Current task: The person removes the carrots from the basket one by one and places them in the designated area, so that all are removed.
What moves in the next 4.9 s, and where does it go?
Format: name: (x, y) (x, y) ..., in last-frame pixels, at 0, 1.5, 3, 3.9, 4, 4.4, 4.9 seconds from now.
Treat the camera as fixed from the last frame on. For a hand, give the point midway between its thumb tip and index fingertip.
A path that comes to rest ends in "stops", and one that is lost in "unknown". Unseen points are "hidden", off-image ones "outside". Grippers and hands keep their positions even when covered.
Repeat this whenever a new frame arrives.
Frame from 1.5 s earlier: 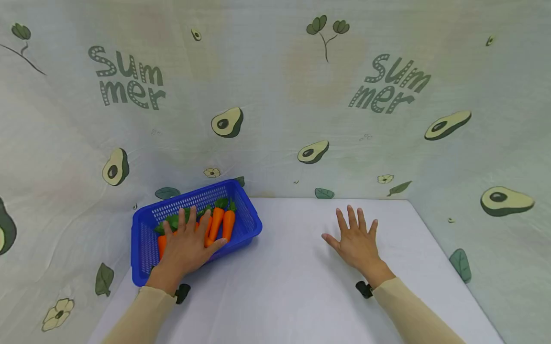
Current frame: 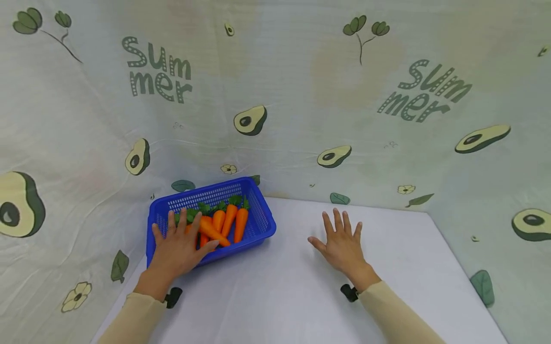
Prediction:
blue plastic basket: (212, 222) (225, 225) (286, 235) stops
orange toy carrot: (212, 231) (225, 234) (281, 243) stops
orange toy carrot: hidden (209, 256) (264, 261) stops
dark orange toy carrot: hidden (219, 236) (274, 242) stops
left hand: (205, 229) (180, 249) (237, 246) stops
right hand: (319, 228) (278, 232) (341, 258) (293, 230) (289, 230) (280, 233) (272, 236)

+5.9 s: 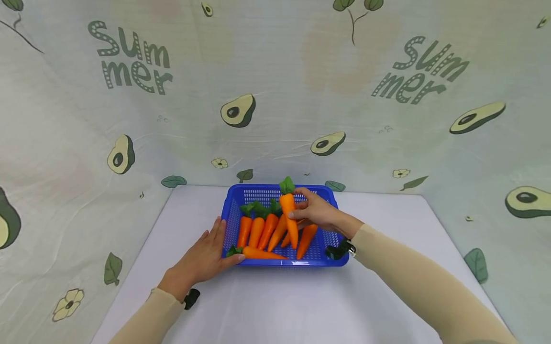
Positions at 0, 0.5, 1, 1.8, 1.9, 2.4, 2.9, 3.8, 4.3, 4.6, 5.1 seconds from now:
orange toy carrot: (290, 217) (314, 209) (344, 198) (356, 211) (355, 213) (353, 218) (352, 219) (353, 219) (354, 220) (354, 219) (350, 216)
right hand: (290, 204) (313, 196) (344, 184) (358, 201) (357, 204) (354, 209) (354, 211) (356, 212) (358, 211) (360, 212) (356, 194)

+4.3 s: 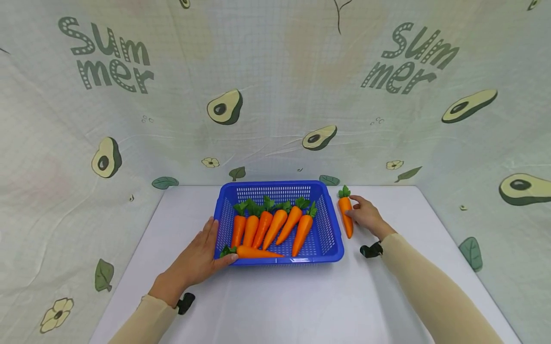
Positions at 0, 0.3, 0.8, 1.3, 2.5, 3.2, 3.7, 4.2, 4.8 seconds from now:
orange toy carrot: (256, 253) (256, 253) (256, 253) (256, 253) (256, 253) (253, 245) (266, 223) (290, 206) (325, 195)
right hand: (352, 206) (354, 206) (349, 189) (273, 216) (247, 253) (241, 239) (257, 210) (287, 194) (327, 182)

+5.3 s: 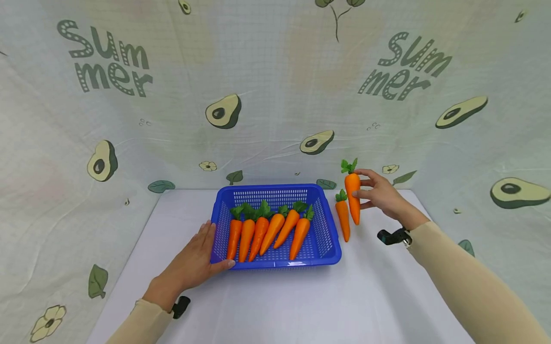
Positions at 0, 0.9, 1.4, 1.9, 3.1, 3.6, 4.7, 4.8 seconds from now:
orange toy carrot: (354, 196) (359, 216) (358, 218) (358, 219) (355, 215) stops
right hand: (356, 183) (363, 206) (362, 209) (362, 210) (367, 205) (344, 187) (251, 219) (253, 219)

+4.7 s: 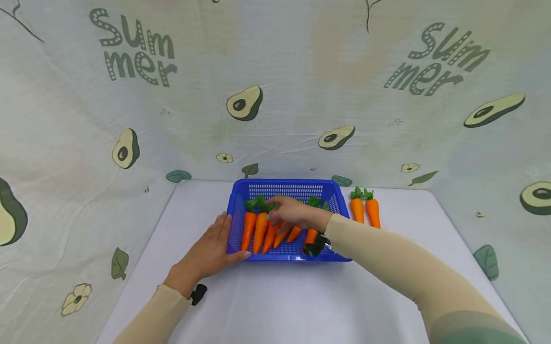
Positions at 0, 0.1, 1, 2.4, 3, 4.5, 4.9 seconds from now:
dark orange toy carrot: (271, 232) (271, 232) (267, 226) (266, 227) (273, 215) (312, 197) (333, 192)
right hand: (267, 213) (269, 214) (273, 213) (260, 217) (273, 206) (314, 185) (337, 178)

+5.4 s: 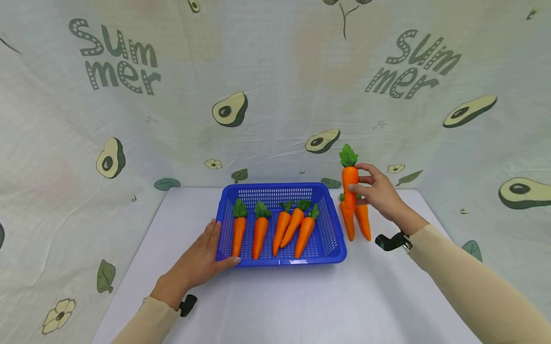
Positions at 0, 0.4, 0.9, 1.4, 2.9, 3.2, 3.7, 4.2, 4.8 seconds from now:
dark orange toy carrot: (350, 189) (369, 194) (379, 204) (381, 214) (375, 217) stops
right hand: (355, 175) (373, 179) (384, 193) (386, 205) (381, 210) (381, 208) (362, 192) (298, 199) (266, 218)

